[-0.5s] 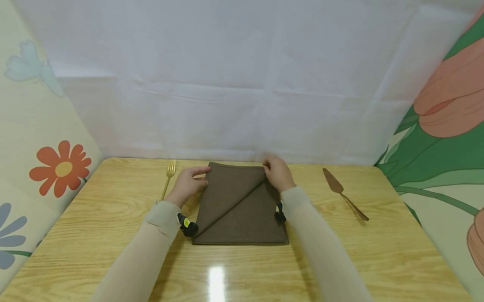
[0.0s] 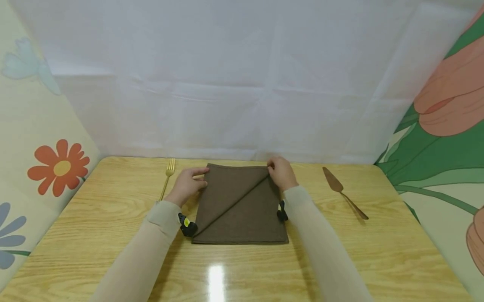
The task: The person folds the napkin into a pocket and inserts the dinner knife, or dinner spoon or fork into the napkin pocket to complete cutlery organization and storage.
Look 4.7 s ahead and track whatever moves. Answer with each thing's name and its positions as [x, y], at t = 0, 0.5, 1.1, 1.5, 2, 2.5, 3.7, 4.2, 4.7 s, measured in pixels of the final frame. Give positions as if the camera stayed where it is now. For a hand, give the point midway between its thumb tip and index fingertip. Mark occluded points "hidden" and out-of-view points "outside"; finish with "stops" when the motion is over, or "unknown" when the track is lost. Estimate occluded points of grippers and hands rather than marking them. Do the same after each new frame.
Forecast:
left hand: [194, 175] [193, 177] [210, 176] [218, 192] [215, 199] [195, 217] [183, 193] [183, 173] [188, 171]
right hand: [252, 166] [252, 166] [244, 171] [238, 177] [233, 176] [230, 180] [219, 197] [207, 212] [191, 227]

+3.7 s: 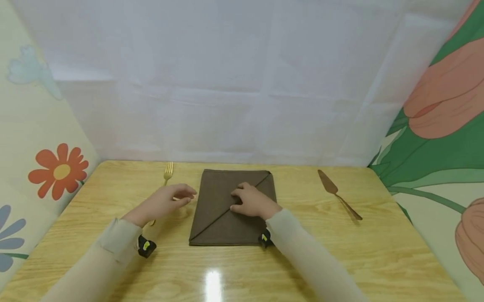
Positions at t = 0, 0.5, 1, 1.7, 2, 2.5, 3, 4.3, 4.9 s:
brown cloth napkin: [236, 206] [236, 207] [237, 206] [239, 207] [241, 208] [244, 209] [246, 210] [236, 200] [213, 180]
left hand: [181, 195] [182, 175] [186, 174] [189, 172] [192, 173] [194, 174] [195, 177] [191, 160] [184, 140]
right hand: [217, 199] [204, 214] [189, 228] [185, 244] [183, 246] [189, 241] [190, 240] [203, 218] [204, 211]

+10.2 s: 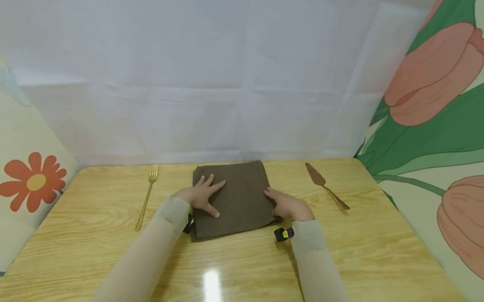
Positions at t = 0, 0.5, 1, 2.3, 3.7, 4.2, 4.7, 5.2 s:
left hand: [208, 197] [199, 202] [203, 190] [205, 207] [194, 198] [187, 202] [204, 210] [203, 212]
right hand: [253, 201] [248, 205] [232, 209] [229, 206] [233, 211] [231, 210] unknown

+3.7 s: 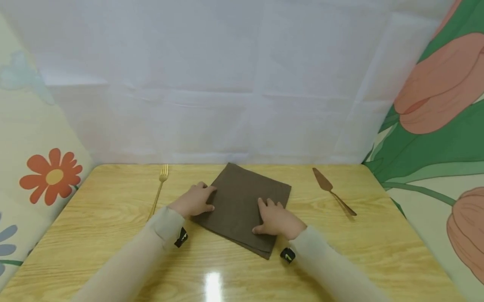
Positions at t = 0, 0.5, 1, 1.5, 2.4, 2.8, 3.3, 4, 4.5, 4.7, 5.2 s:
brown cloth napkin: [241, 208] [244, 205] [244, 203] [244, 202] [242, 200] [242, 199] [242, 200] [242, 195] [241, 193] [240, 195] [240, 198]
left hand: [202, 198] [195, 201] [212, 210] [211, 212] [196, 222] [195, 228] [193, 226] [195, 212] [193, 213] [193, 215] [191, 211]

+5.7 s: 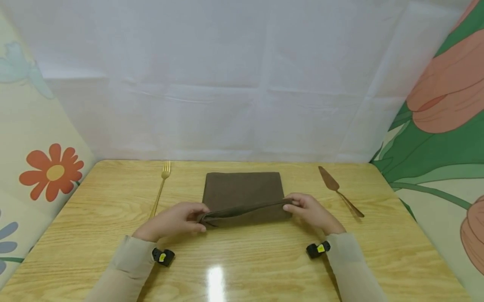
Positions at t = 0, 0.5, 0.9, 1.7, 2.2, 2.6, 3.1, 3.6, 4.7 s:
left hand: [194, 221] [194, 207] [192, 202] [191, 205] [190, 205] [188, 206] [189, 206] [196, 211] [187, 200]
right hand: [266, 205] [268, 207] [269, 202] [265, 201] [264, 202] [263, 202] [262, 202] [255, 205] [260, 200]

